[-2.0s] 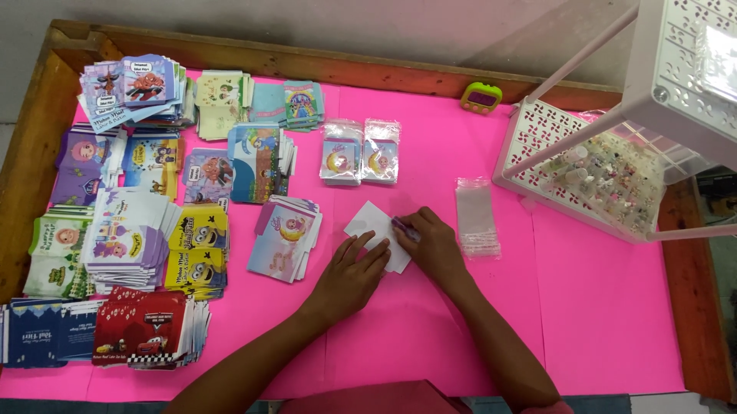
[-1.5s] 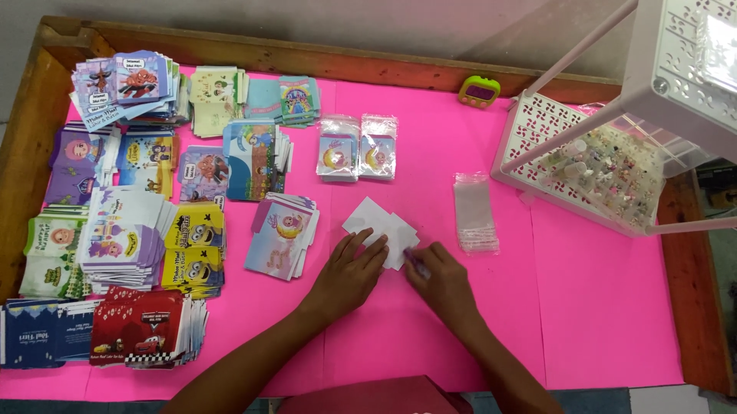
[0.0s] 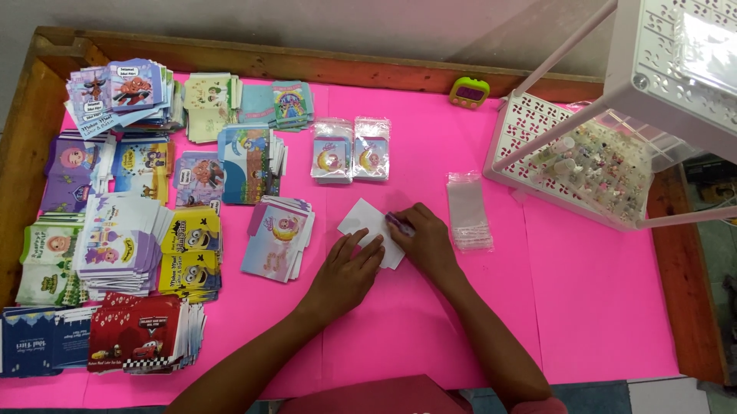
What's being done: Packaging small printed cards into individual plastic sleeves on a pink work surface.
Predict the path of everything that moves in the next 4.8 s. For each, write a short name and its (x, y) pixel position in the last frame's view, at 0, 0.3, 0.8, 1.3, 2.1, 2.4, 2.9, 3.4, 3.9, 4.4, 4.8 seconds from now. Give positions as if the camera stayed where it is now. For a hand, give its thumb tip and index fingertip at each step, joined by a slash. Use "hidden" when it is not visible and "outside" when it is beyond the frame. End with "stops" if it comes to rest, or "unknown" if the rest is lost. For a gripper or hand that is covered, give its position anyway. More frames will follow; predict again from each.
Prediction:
purple glue stick: (398, 223) (406, 231) (416, 242) (414, 254) (421, 175) (421, 167) stops
left hand: (377, 267)/(383, 252) (377, 267)/(382, 252) (376, 266)/(383, 253) (377, 266)/(384, 251) (389, 292)/(378, 267) (386, 289)/(381, 262) (377, 274)/(380, 262) (375, 271)/(380, 262) (373, 272)/(381, 266) (371, 276)/(382, 270) (368, 275)/(383, 268)
right hand: (389, 226)/(394, 217) (397, 232)/(404, 227) (405, 244)/(412, 237) (401, 257)/(409, 249) (410, 183)/(419, 169) (409, 173)/(419, 158) (419, 214)/(435, 201) (403, 265)/(404, 257) (402, 261)/(405, 256) (411, 260)/(412, 250) (387, 278)/(396, 291)

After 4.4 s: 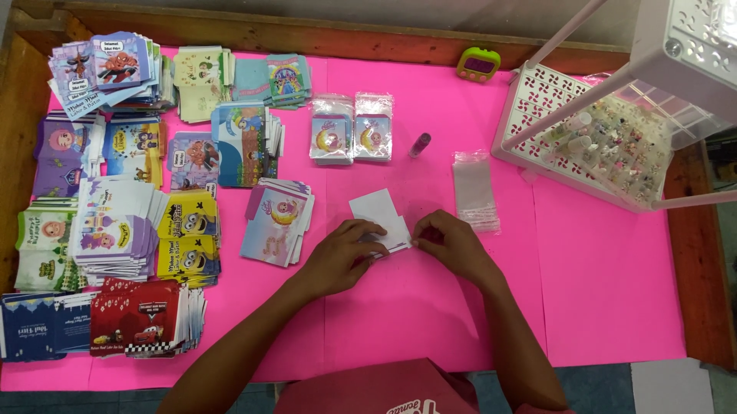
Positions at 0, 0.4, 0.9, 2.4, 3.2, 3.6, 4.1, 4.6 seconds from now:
small card envelope with moon print: (380, 222) (380, 221) (379, 221) (380, 223) (379, 223) (377, 227) (380, 244) (379, 247)
left hand: (372, 260)/(385, 254) (370, 260)/(386, 252) (369, 258)/(384, 250) (368, 259)/(384, 251) (369, 259)/(385, 242) (375, 261)/(388, 240) (390, 252)/(390, 228) (388, 247)/(388, 230)
right hand: (414, 243)/(415, 234) (389, 263)/(398, 276) (385, 260)/(396, 275) (408, 250)/(420, 265) (395, 254)/(406, 270) (415, 232)/(421, 243) (403, 242)/(404, 219) (403, 244)/(401, 227)

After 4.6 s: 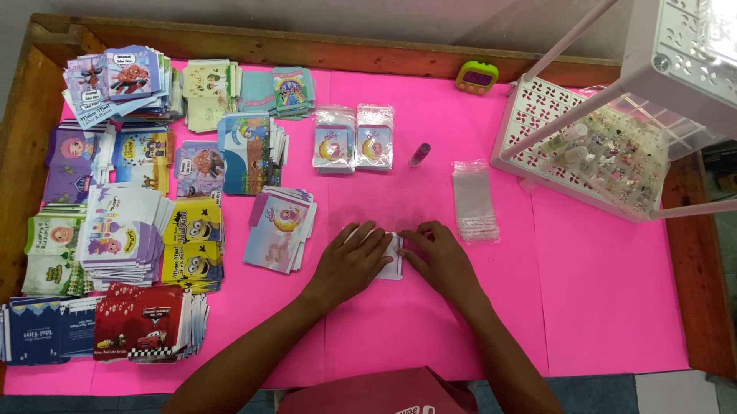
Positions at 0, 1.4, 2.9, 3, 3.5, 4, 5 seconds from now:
small card envelope with moon print: (380, 254) (376, 252) (377, 252) (378, 252) (375, 222) (410, 216) (397, 210)
left hand: (389, 254)/(389, 237) (385, 254)/(383, 236) (383, 253)/(383, 237) (382, 252)/(383, 238) (399, 270)/(397, 270) (383, 246)/(378, 241) (378, 243)/(366, 248)
right hand: (403, 251)/(402, 235) (398, 233)/(407, 246) (403, 243)/(404, 232) (402, 243)/(403, 235) (401, 231)/(404, 221) (388, 242)/(389, 225) (395, 238)/(397, 242)

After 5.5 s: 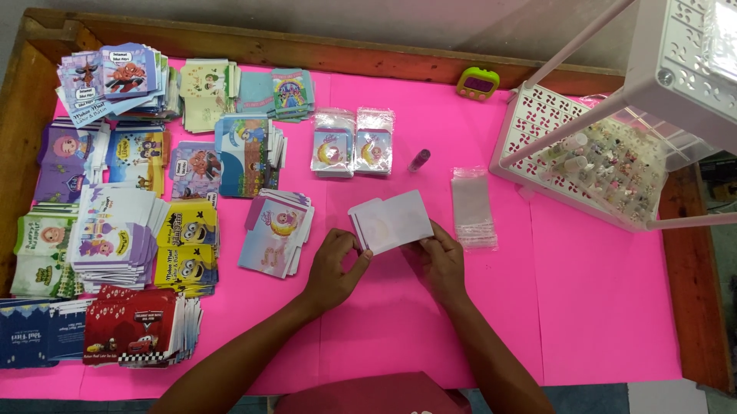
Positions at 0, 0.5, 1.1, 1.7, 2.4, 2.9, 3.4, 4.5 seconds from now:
small card envelope with moon print: (391, 222) (385, 236) (382, 238) (389, 248) (390, 252) (386, 255) (379, 279) (390, 246)
left hand: (369, 250)/(357, 261) (376, 259)/(370, 259) (368, 247)/(365, 256) (375, 257)/(369, 262) (375, 260)/(370, 267) (380, 261)/(373, 247) (375, 256)/(375, 259) (398, 284)/(397, 267)
right hand: (418, 239)/(410, 218) (396, 240)/(404, 223) (392, 243)/(403, 226) (396, 239)/(397, 229) (403, 237)/(404, 236) (400, 241)/(393, 241) (383, 261)/(380, 264) (393, 241)/(385, 252)

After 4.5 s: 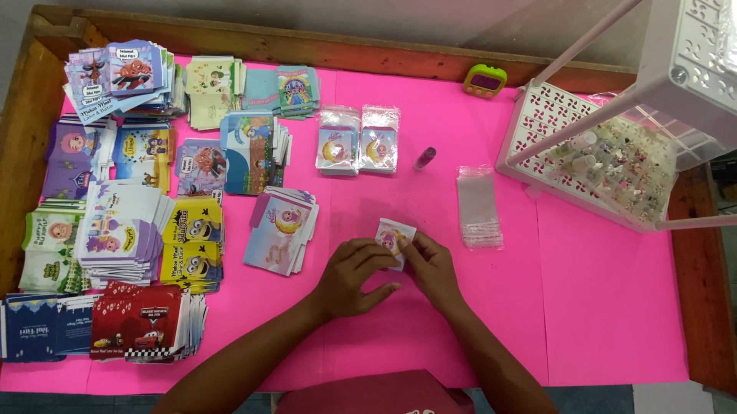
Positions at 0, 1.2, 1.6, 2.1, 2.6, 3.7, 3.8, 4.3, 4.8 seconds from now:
small card envelope with moon print: (394, 243) (377, 269) (367, 243) (392, 246) (394, 236) (395, 250) (396, 255) (386, 270) (383, 260)
left hand: (402, 281)/(400, 264) (368, 242)/(365, 245) (346, 229)/(348, 234) (376, 250)/(371, 232) (380, 250)/(375, 243) (377, 252)/(378, 249) (379, 251)/(380, 252) (379, 254)/(377, 254) (370, 244)/(369, 246)
right hand: (397, 238)/(388, 248) (393, 261)/(396, 276) (406, 257)/(414, 270) (403, 243)/(405, 240) (388, 252)/(404, 221) (425, 232)/(427, 214) (400, 246)/(397, 238) (388, 257)/(381, 257) (406, 252)/(403, 251)

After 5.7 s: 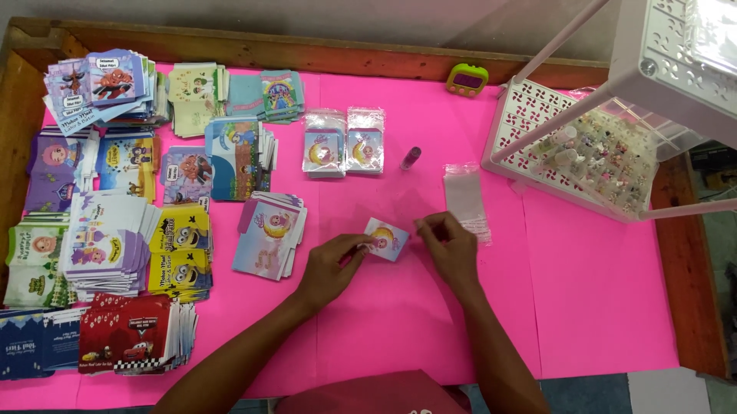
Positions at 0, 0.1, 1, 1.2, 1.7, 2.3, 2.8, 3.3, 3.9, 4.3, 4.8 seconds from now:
small card envelope with moon print: (385, 239) (389, 244) (396, 238) (391, 233) (391, 238) (421, 223) (397, 237) (395, 235) (382, 246) (378, 237) (364, 237)
clear plastic sleeve: hidden hidden hidden (352, 226) (357, 226) (356, 225) (337, 233) (345, 221) (351, 226) (369, 235) (367, 240)
left hand: (365, 248)/(373, 238) (370, 256)/(379, 244) (380, 267)/(384, 242) (371, 256)/(365, 230) (347, 230)/(351, 225) (345, 230)/(350, 230) (347, 235)/(339, 230) (348, 231)/(343, 218) (359, 233)/(354, 216) (356, 238)/(352, 218) (367, 248)/(360, 228)
right hand: (419, 223)/(422, 225) (438, 213)/(439, 213) (430, 218)/(429, 215) (381, 253)/(378, 247) (390, 244)/(401, 225) (430, 222)/(440, 210) (401, 236)/(409, 223) (402, 235)/(412, 220) (385, 245)/(393, 231) (391, 241)/(392, 221) (384, 248)/(386, 239)

